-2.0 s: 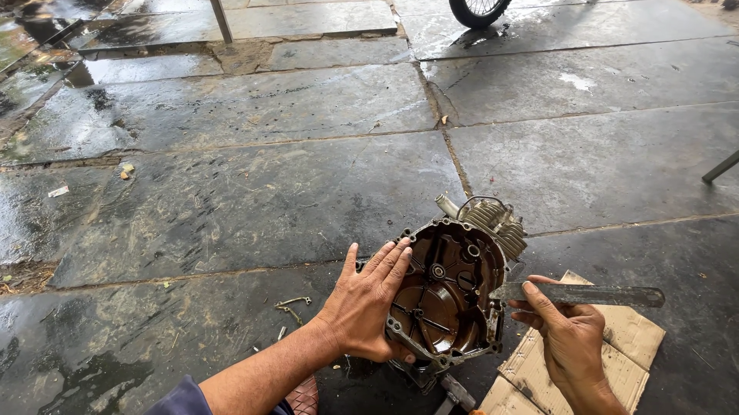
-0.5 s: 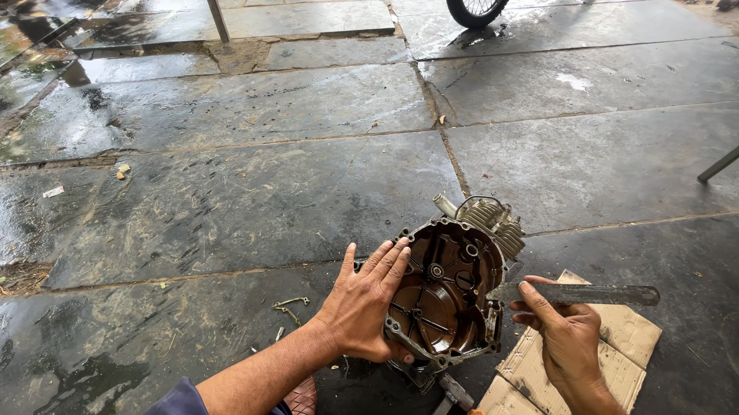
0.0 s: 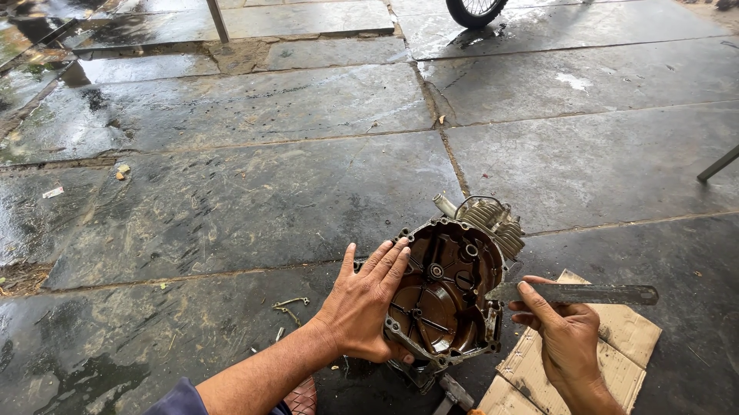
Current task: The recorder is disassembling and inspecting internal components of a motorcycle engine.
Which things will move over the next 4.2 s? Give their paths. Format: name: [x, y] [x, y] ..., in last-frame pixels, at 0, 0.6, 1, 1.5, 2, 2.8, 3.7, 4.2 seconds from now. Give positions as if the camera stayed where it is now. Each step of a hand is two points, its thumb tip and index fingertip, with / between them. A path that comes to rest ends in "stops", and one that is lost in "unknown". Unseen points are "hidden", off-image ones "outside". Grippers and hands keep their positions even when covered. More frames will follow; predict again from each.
flat steel scraper blade: [573, 294] [571, 292] [571, 291] [574, 294] [580, 294] [582, 289] [592, 332] [585, 338]
right hand: [530, 293]/[525, 283] [528, 292]/[524, 282] [529, 291]/[524, 281] [527, 290]/[525, 279] [522, 292]/[527, 285] [524, 297]/[529, 290] [517, 327]/[528, 327] [517, 319]/[528, 320]

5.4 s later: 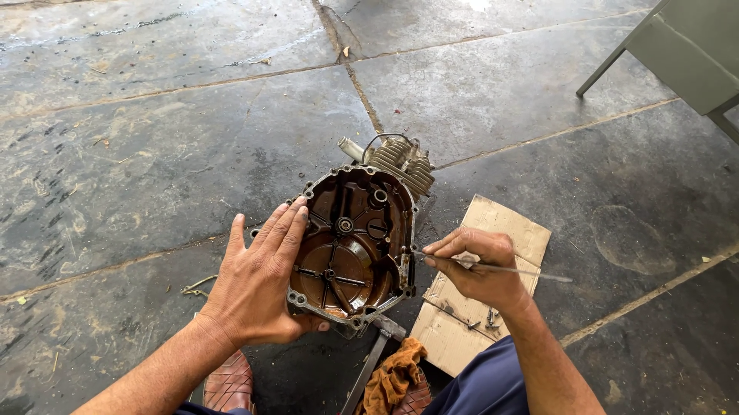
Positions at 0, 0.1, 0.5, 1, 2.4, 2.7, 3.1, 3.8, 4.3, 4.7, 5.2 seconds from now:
flat steel scraper blade: [492, 267] [492, 263] [492, 265] [487, 263] [484, 277] [487, 269] [487, 262] [474, 264] [482, 272] [481, 269] [478, 266]
right hand: [429, 263]/[437, 262] [430, 262]/[438, 260] [430, 260]/[439, 258] [425, 253]/[434, 250] [422, 260]/[431, 257] [424, 250]/[433, 249] [425, 245]/[433, 245] [424, 243]/[431, 241] [426, 246]/[434, 247] [426, 242]/[433, 244] [427, 235]/[433, 235]

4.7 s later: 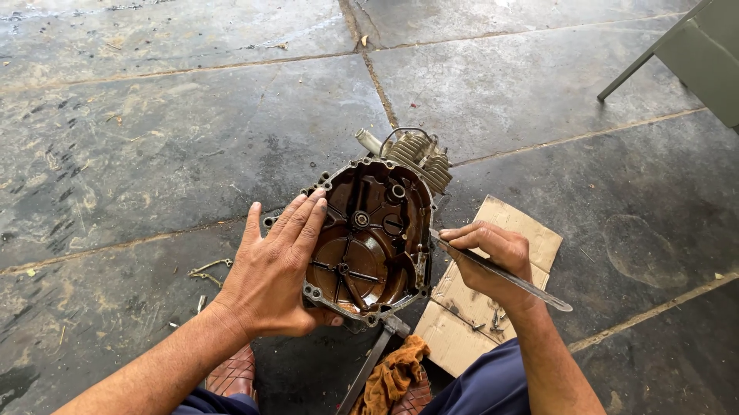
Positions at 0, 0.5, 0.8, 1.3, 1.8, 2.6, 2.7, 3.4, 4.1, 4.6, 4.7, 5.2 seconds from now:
flat steel scraper blade: [499, 272] [495, 268] [491, 269] [487, 262] [491, 256] [494, 246] [491, 242] [534, 238] [424, 204] [395, 204] [393, 199] [388, 187]
right hand: [443, 241]/[450, 243] [444, 233]/[451, 235] [442, 235]/[448, 237] [441, 229]/[447, 230] [444, 224]/[449, 224] [444, 218]/[452, 217] [443, 217]/[452, 217] [466, 223]/[476, 217] [357, 224]/[360, 210] [335, 225]/[341, 214] [332, 225]/[340, 211] [325, 229]/[331, 213]

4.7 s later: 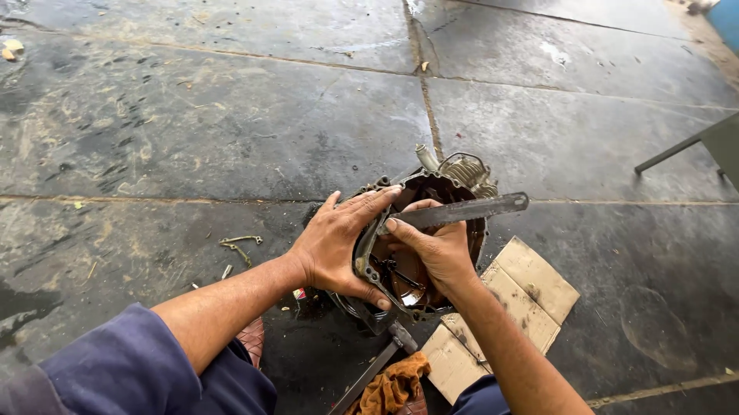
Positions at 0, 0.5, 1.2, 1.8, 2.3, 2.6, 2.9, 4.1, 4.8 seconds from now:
flat steel scraper blade: [455, 212] [453, 200] [449, 193] [441, 198] [439, 201] [437, 197] [434, 198] [440, 204] [440, 201]
right hand: [394, 223]/[402, 213] [388, 225]/[395, 212] [383, 233]/[389, 216] [376, 245]/[379, 227] [374, 251]/[377, 235] [373, 245]/[377, 229] [373, 241]/[379, 229] [374, 243]/[379, 235] [372, 251]/[374, 242]

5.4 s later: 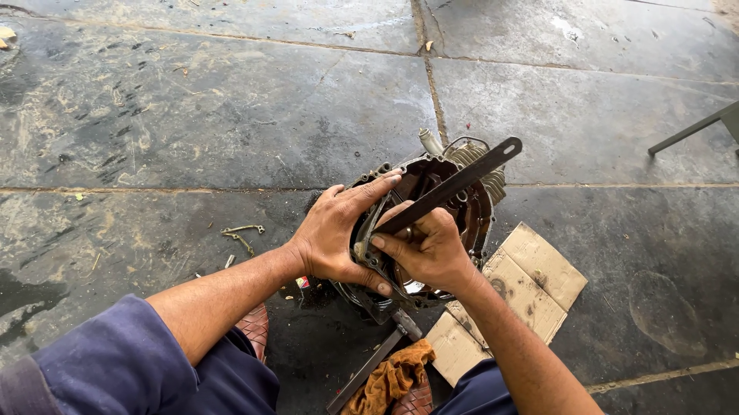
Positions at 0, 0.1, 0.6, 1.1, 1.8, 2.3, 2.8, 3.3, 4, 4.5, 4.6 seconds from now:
flat steel scraper blade: [445, 190] [444, 190] [437, 186] [438, 186] [438, 187] [435, 187] [437, 186] [447, 183] [443, 183] [493, 259] [494, 275]
right hand: [378, 238]/[382, 226] [376, 241]/[379, 229] [377, 234]/[380, 224] [370, 244]/[373, 235] [372, 241]/[374, 231] [369, 247]/[372, 236] [370, 241]/[375, 231] [379, 236]/[383, 225] [377, 244]/[380, 231] [402, 273]/[405, 267] [402, 276]/[408, 270]

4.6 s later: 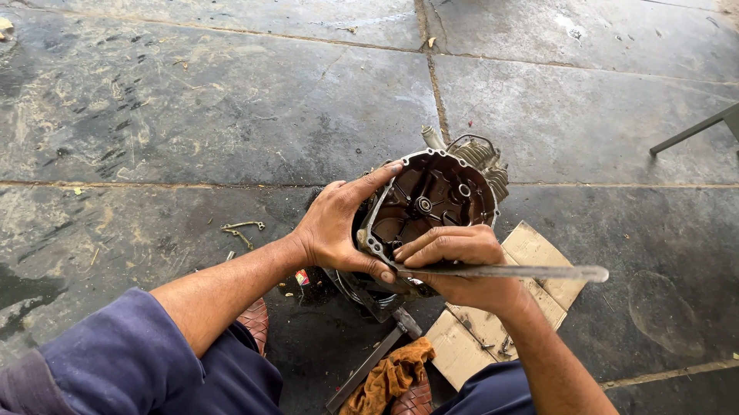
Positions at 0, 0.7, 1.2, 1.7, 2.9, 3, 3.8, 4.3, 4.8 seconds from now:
metal engine cover with oily brown interior: [427, 220] [429, 221] [428, 220] [428, 220] [429, 221] [430, 222] [441, 221] [394, 221] [364, 218]
flat steel scraper blade: [499, 271] [483, 290] [484, 285] [474, 283] [480, 284] [476, 281] [483, 290] [429, 212] [426, 207]
left hand: [390, 282]/[393, 162] [388, 273]/[394, 171] [387, 269]/[393, 170] [390, 274]/[394, 167] [392, 281]/[395, 171] [392, 282]/[395, 172] [401, 282]/[407, 169] [355, 272]/[374, 174] [331, 201]/[343, 173]
right hand: [406, 271]/[412, 265] [396, 276]/[399, 266] [394, 277]/[394, 263] [385, 273]/[388, 258] [386, 280]/[393, 262] [386, 277]/[392, 260] [396, 273]/[398, 254] [382, 229]/[383, 229] [379, 219]/[379, 217]

